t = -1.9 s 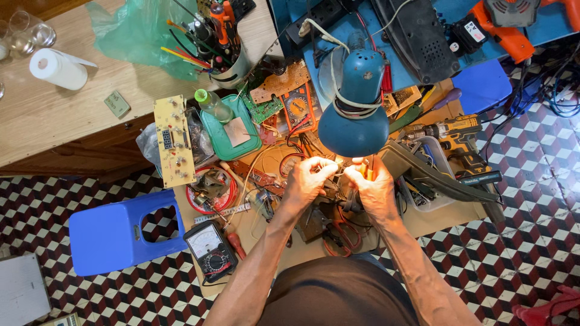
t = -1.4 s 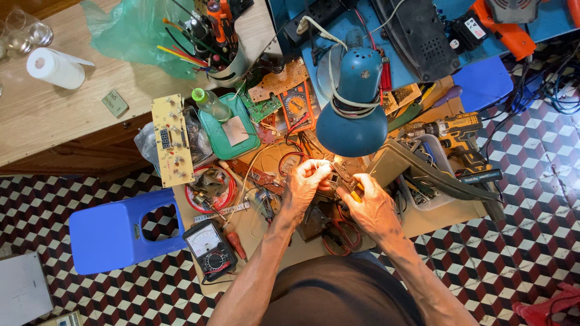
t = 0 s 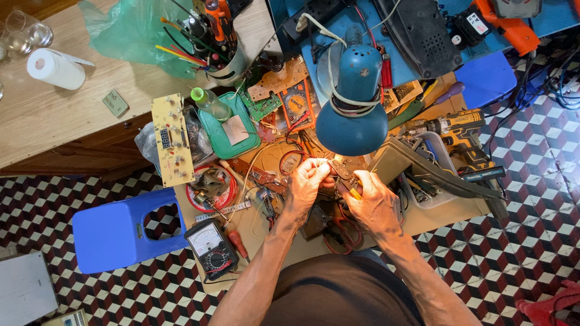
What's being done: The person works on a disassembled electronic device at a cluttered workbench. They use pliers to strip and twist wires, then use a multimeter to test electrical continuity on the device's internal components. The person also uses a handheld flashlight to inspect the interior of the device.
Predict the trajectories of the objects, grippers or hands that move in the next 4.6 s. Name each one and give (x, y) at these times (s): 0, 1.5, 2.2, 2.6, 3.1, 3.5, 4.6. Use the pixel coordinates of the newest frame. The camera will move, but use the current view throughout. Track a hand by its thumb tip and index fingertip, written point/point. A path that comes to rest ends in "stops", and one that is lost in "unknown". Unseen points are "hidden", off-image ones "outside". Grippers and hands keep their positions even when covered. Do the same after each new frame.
yellow-handled pliers: (349, 184) (351, 184) (370, 174) (360, 171) (367, 182) (369, 187) (350, 189)
right hand: (340, 190)/(354, 174) (341, 187)/(353, 176) (354, 174)/(356, 173) (340, 171)/(346, 165) (358, 169)/(353, 165) (359, 191)/(359, 200) (341, 198)/(356, 180)

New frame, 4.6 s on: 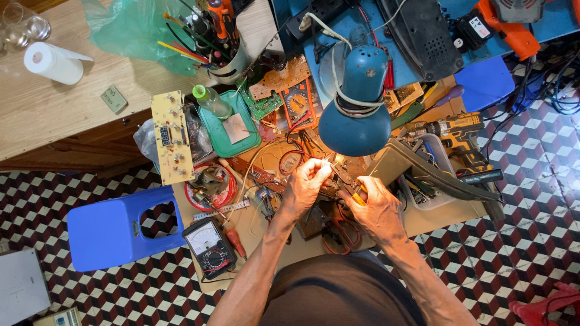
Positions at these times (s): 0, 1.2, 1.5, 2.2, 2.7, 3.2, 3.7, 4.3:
yellow-handled pliers: (352, 188) (409, 171) (393, 236) hidden hidden hidden hidden hidden
left hand: (328, 168)/(331, 169) (323, 181)/(327, 180) (306, 186)/(309, 174) (256, 228)/(254, 229) (230, 233)/(229, 233) (237, 243)/(244, 241) (302, 227)/(297, 216) (331, 213)/(322, 206)
right hand: (342, 196)/(358, 180) (392, 175)/(397, 187) (375, 257)/(389, 250) (371, 270)/(368, 260) (320, 265)/(323, 245) (314, 271)/(298, 245) (399, 235)/(400, 212) (532, 125)/(531, 117)

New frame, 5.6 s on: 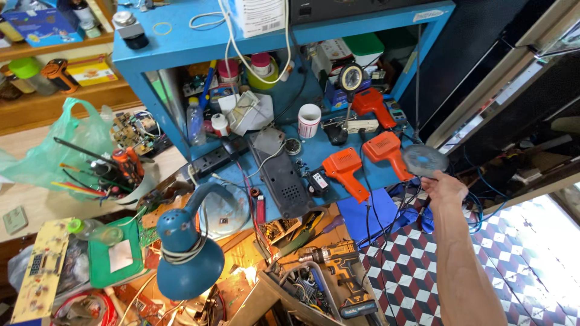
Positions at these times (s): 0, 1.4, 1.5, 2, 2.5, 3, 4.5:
round grey and orange power tool: (424, 161) hidden hidden hidden hidden hidden (410, 151)
right hand: (437, 167)/(434, 169) (283, 303)/(281, 277) (271, 324)/(272, 293) outside outside outside outside

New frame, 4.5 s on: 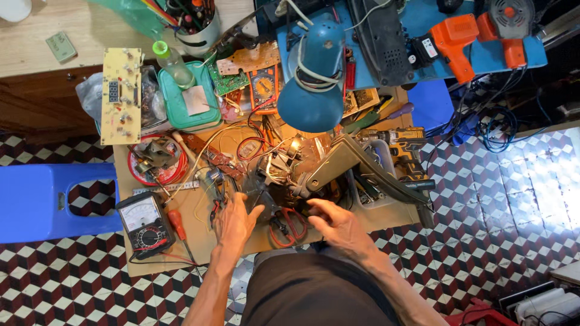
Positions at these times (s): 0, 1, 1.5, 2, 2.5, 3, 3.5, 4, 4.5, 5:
left hand: (262, 209)/(246, 204) (375, 190)/(367, 192) (399, 167)/(382, 163) (392, 171)/(379, 163) (337, 206)/(322, 199) (345, 190)/(329, 184) (309, 218)/(308, 217) (247, 215)/(233, 215) (224, 203)/(214, 199) (211, 187)/(197, 175)
right hand: (313, 223)/(310, 205) (418, 191)/(405, 182) (433, 153)/(425, 149) (426, 142)/(415, 142) (436, 147)/(428, 140) (391, 202)/(385, 189) (364, 226)/(358, 217) (330, 228)/(321, 211) (287, 233)/(284, 217) (270, 237)/(270, 220)

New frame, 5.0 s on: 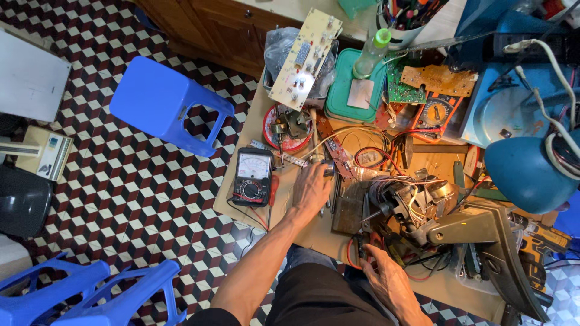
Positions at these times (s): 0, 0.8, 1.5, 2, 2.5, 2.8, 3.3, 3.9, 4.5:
orange digital multimeter: (435, 114) (435, 114) (435, 114) (435, 114) (435, 114) (435, 114) (444, 117) (402, 144) (349, 5)
red and black test leads: (385, 152) (385, 152) (385, 152) (385, 152) (385, 152) (385, 152) (385, 152) (372, 177) (358, 145)
green circuit board: (405, 86) (405, 86) (406, 74) (422, 57) (411, 88) stops
brown circuit board: (439, 80) (439, 80) (440, 84) (448, 58) (442, 87) stops
left hand: (328, 183)/(322, 164) (414, 140)/(407, 131) (426, 96)/(442, 72) (445, 74)/(444, 60) (444, 92)/(417, 77) (457, 109)/(422, 109) (464, 119)/(449, 130) (396, 143)/(397, 156) (374, 99)/(418, 103)
right hand: (363, 264)/(369, 246) (377, 243)/(383, 228) (420, 227)/(419, 212) (408, 238)/(410, 222) (413, 241)/(416, 224) (419, 243)/(422, 226) (428, 253)/(431, 237) (414, 260)/(417, 241) (407, 152)/(402, 145)

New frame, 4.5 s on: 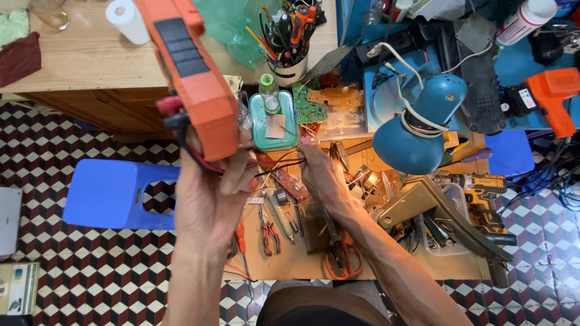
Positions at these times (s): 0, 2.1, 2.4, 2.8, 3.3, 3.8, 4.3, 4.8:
orange digital multimeter: (188, 72) outside (116, 250) (197, 276) (264, 211) (273, 203) stops
red and black test leads: (279, 164) (326, 130) (297, 188) outside (372, 306) (351, 273) (346, 278) (349, 292)
left hand: (188, 136)/(226, 127) outside/(0, 211) outside outside/(223, 317) (276, 245)/(264, 239) (275, 223)/(269, 221) (275, 217)/(265, 222) (277, 215)/(269, 212)

